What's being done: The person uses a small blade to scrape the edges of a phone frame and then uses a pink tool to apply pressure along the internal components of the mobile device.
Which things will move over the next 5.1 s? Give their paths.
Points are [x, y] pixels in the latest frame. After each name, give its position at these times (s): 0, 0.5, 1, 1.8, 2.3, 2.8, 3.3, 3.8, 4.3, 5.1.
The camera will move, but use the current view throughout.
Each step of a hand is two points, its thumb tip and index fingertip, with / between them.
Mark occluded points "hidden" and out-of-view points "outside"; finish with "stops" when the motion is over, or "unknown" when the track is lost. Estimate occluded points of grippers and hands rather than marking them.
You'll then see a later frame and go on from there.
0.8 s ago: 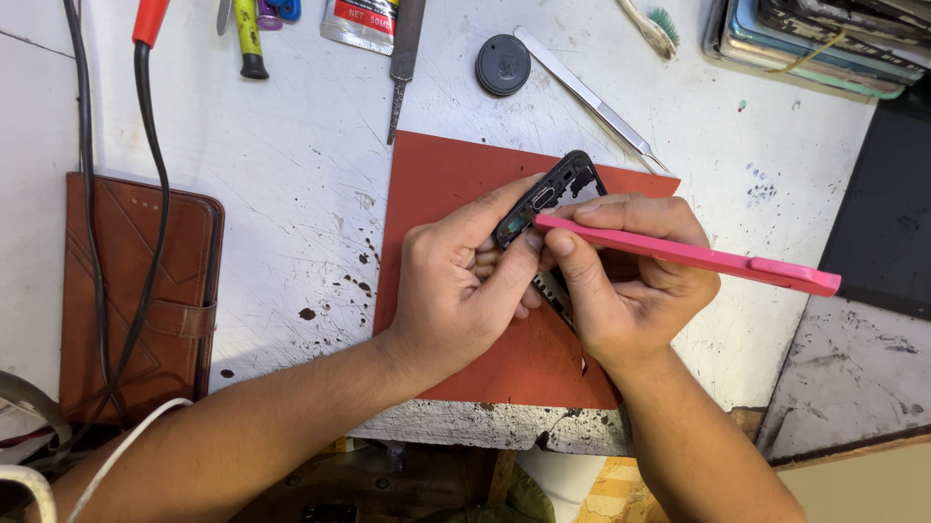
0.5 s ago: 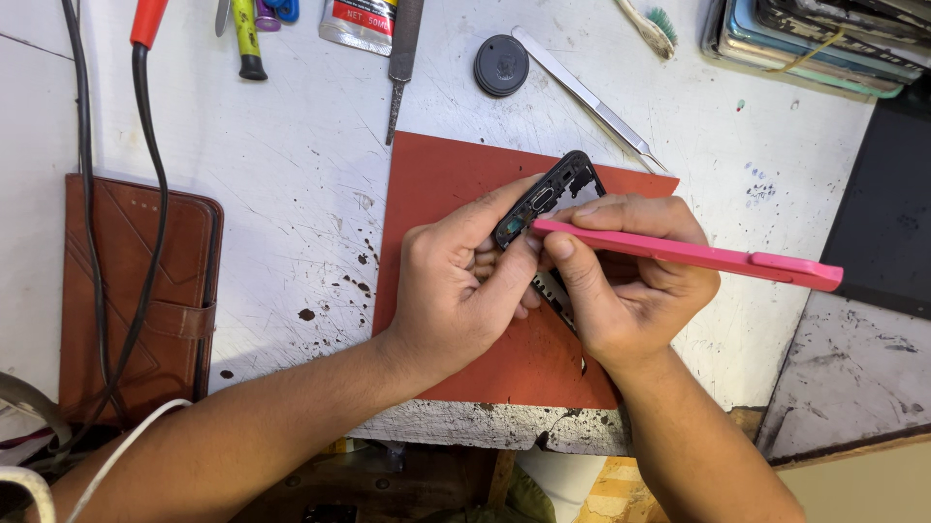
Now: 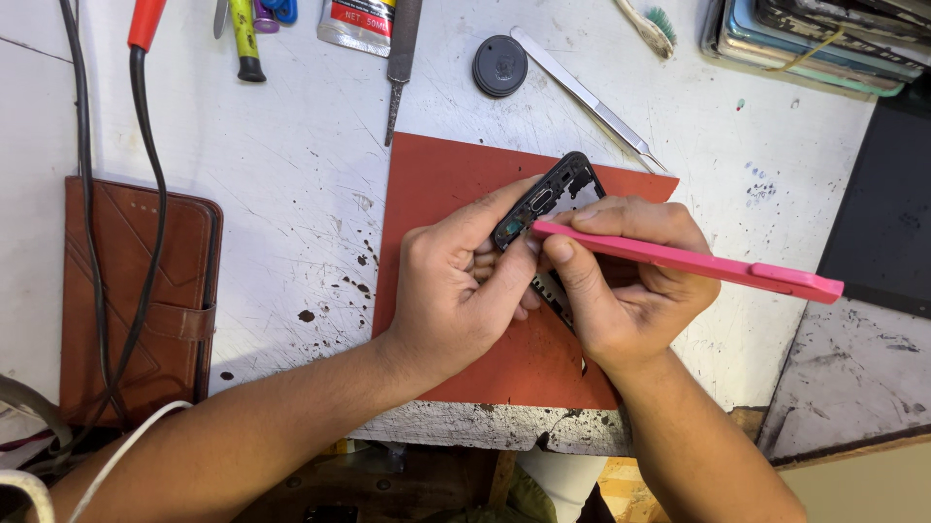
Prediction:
black and silver phone frame: [560, 232] [562, 246] [567, 253] [566, 251] [572, 254] [575, 289] [574, 283] [576, 273] [583, 264] [580, 280]
pink craft knife: [684, 260] [706, 241] [717, 231] [747, 246] [748, 264] [930, 288] outside outside outside [834, 119]
packaged dark phone case with yellow header: hidden hidden hidden [765, 298] [765, 298] [765, 298] [919, 314] outside outside [771, 142]
left hand: [529, 237]/[544, 177] [522, 230]/[518, 161] [489, 214]/[504, 208] [482, 193]/[495, 199] [520, 213]/[526, 209] [533, 237]/[534, 224] [530, 232]/[531, 216] [530, 226]/[530, 209] [539, 208]/[541, 190] [535, 232]/[535, 215]
right hand: [560, 231]/[597, 227] [586, 225]/[614, 219] [593, 228]/[617, 217] [624, 223]/[651, 219] [635, 233]/[666, 221] [821, 297]/[881, 263] [898, 315]/[912, 337] outside outside/[855, 150] [722, 203]/[886, 95]

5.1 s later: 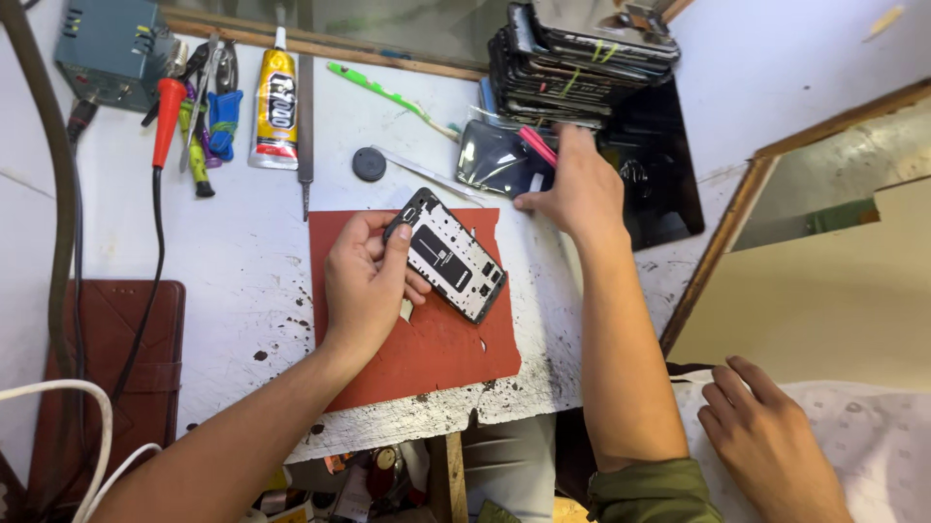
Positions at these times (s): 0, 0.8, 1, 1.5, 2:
pink craft knife: [543, 150] [725, 82] [691, 48] [688, 80] [530, 192]
packaged dark phone case with yellow header: [512, 160] [620, 37] [580, 13] [576, 38] [576, 38]
right hand: [519, 207]/[557, 135] [667, 41]/[664, 69] [642, 10]/[639, 41] [667, 39]/[659, 78] [586, 171]/[506, 207]

